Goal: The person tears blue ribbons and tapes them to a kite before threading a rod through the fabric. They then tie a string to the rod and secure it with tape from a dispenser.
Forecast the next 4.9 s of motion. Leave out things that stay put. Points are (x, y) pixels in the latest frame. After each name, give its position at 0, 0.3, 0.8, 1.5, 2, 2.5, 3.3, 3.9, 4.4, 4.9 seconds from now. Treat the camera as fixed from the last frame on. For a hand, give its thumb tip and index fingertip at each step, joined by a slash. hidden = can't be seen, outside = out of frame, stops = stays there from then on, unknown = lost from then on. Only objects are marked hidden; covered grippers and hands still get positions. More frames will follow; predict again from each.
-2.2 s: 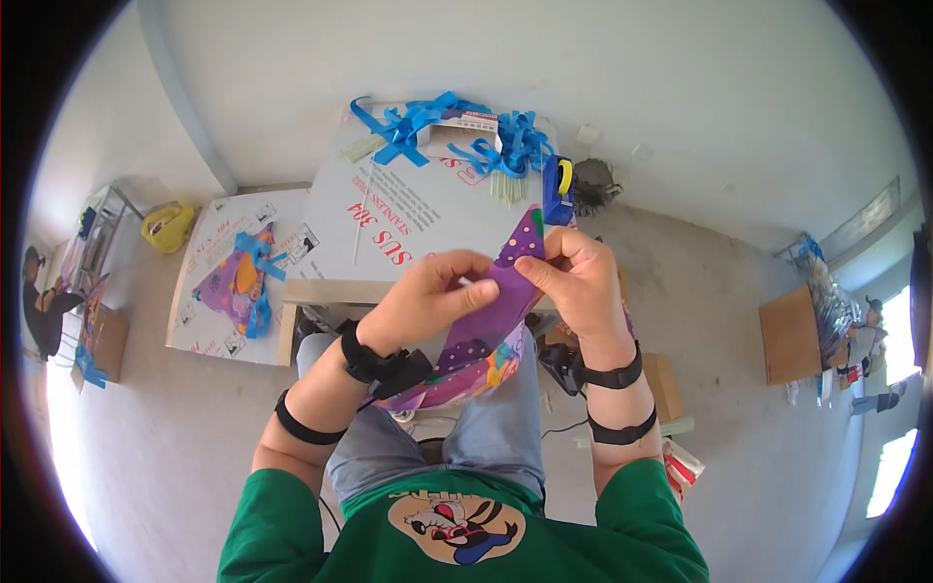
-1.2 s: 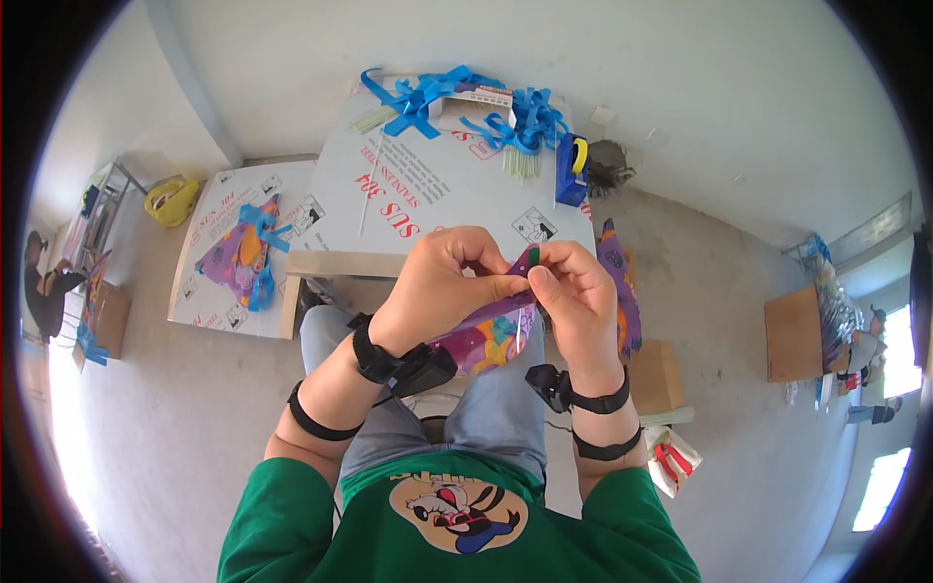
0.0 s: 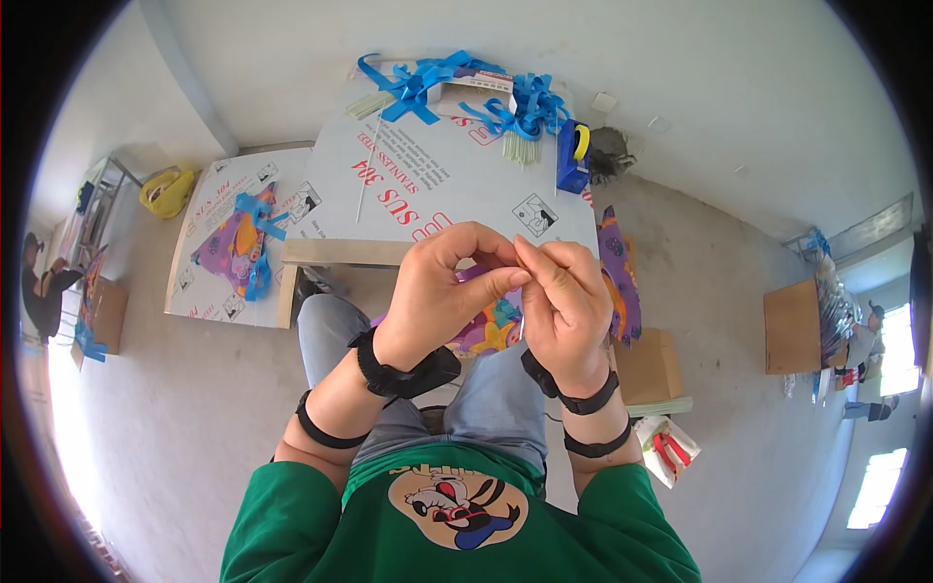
left hand: (522, 278)/(509, 259) (523, 278)/(511, 259) (523, 278)/(513, 258) (521, 277)/(513, 259) (521, 276)/(511, 259) (513, 269)/(511, 260) (495, 265)/(469, 257) (497, 267)/(481, 250) (496, 266)/(494, 270) (497, 270)/(497, 275)

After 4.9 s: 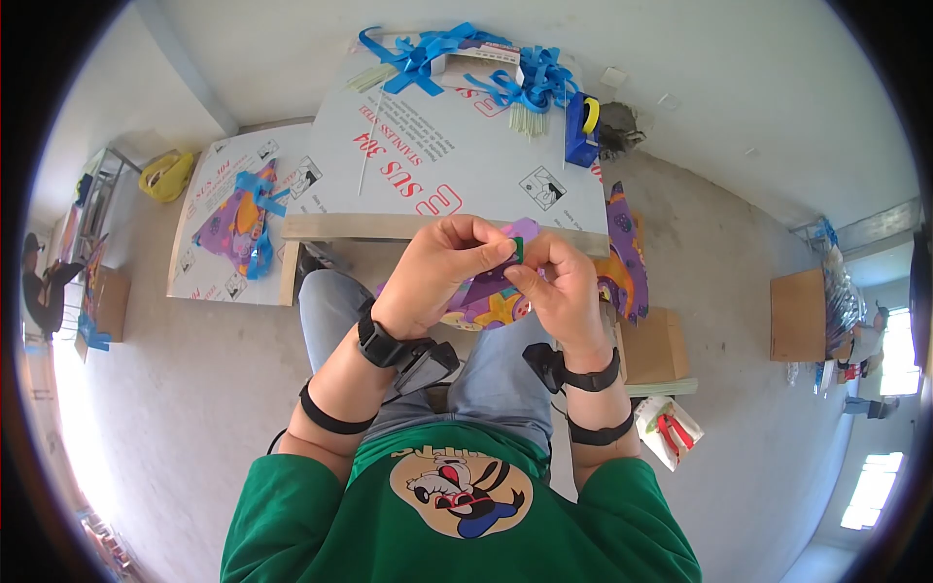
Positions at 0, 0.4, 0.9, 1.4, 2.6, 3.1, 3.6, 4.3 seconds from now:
purple printed kite fabric: (485, 293) (485, 294) (487, 298) (489, 300) (486, 297) (502, 310) (424, 377) (424, 349)
left hand: (504, 242)/(504, 248) (506, 237)/(507, 242) (513, 255)/(509, 260) (516, 263)/(505, 263) (503, 236)/(512, 242) (524, 253)/(521, 250) (541, 311)/(532, 309) (555, 306)/(538, 281)
right hand: (507, 269)/(523, 270) (509, 272)/(526, 272) (531, 256)/(528, 247) (527, 245)/(524, 247) (518, 235)/(536, 235) (535, 256)/(530, 249) (556, 327)/(554, 315) (565, 321)/(564, 287)

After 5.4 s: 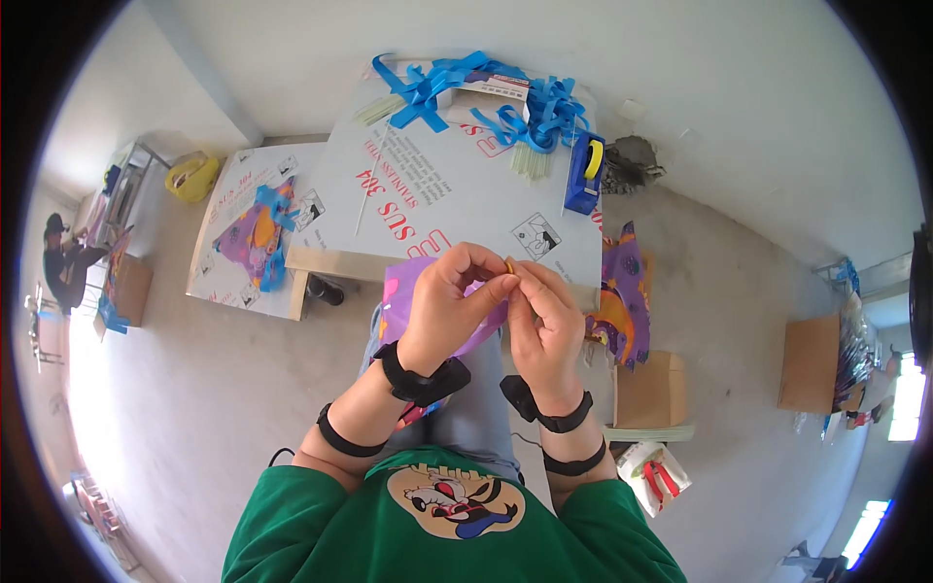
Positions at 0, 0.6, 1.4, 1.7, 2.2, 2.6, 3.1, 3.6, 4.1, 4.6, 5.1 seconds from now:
purple printed kite fabric: (415, 306) (409, 363) (386, 302) (389, 266) (429, 228) (423, 220) (418, 219) (434, 225) stops
thin white rod: (369, 182) (369, 182) (369, 182) (369, 182) (369, 182) (369, 182) (369, 182) (380, 152) (376, 158) (377, 157) (340, 153)
left hand: (511, 280)/(498, 270) (458, 312)/(454, 301) (232, 223)/(235, 227) (190, 199)/(193, 193) (232, 215)/(233, 209) (256, 251)/(256, 252) (339, 286)/(344, 290) (353, 201)/(354, 205) (371, 206)/(359, 206) (371, 203)/(365, 204) (337, 196)/(333, 197)
right hand: (518, 289)/(514, 264) (472, 318)/(468, 293) (622, 238)/(611, 239) (678, 240)/(678, 242) (665, 220)/(667, 218) (595, 176)/(603, 160) (478, 246)/(480, 217) (500, 277)/(499, 248) stops

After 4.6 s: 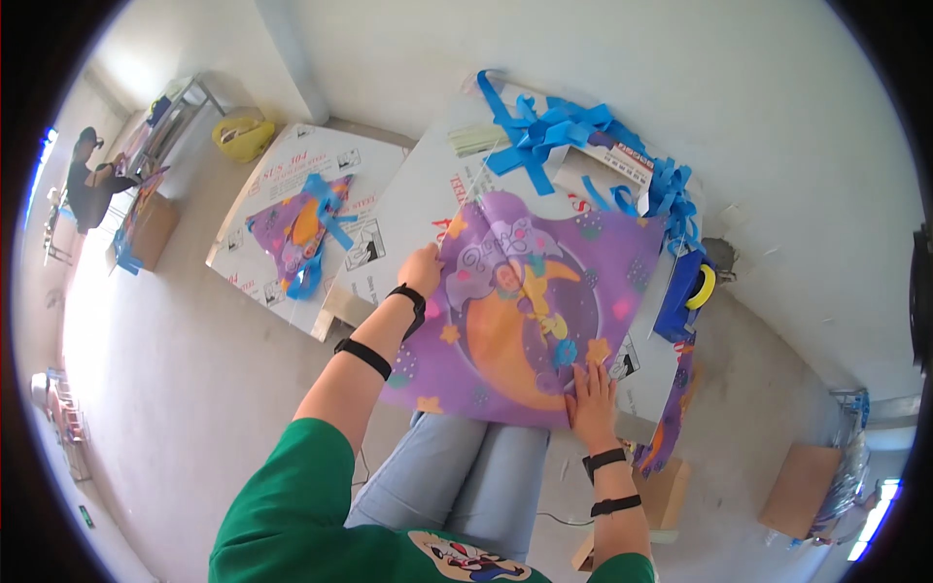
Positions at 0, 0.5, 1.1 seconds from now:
thin white rod: (464, 204) (419, 183) (427, 139)
left hand: (444, 262)/(437, 260) (404, 237)/(398, 235) (430, 170)/(427, 165)

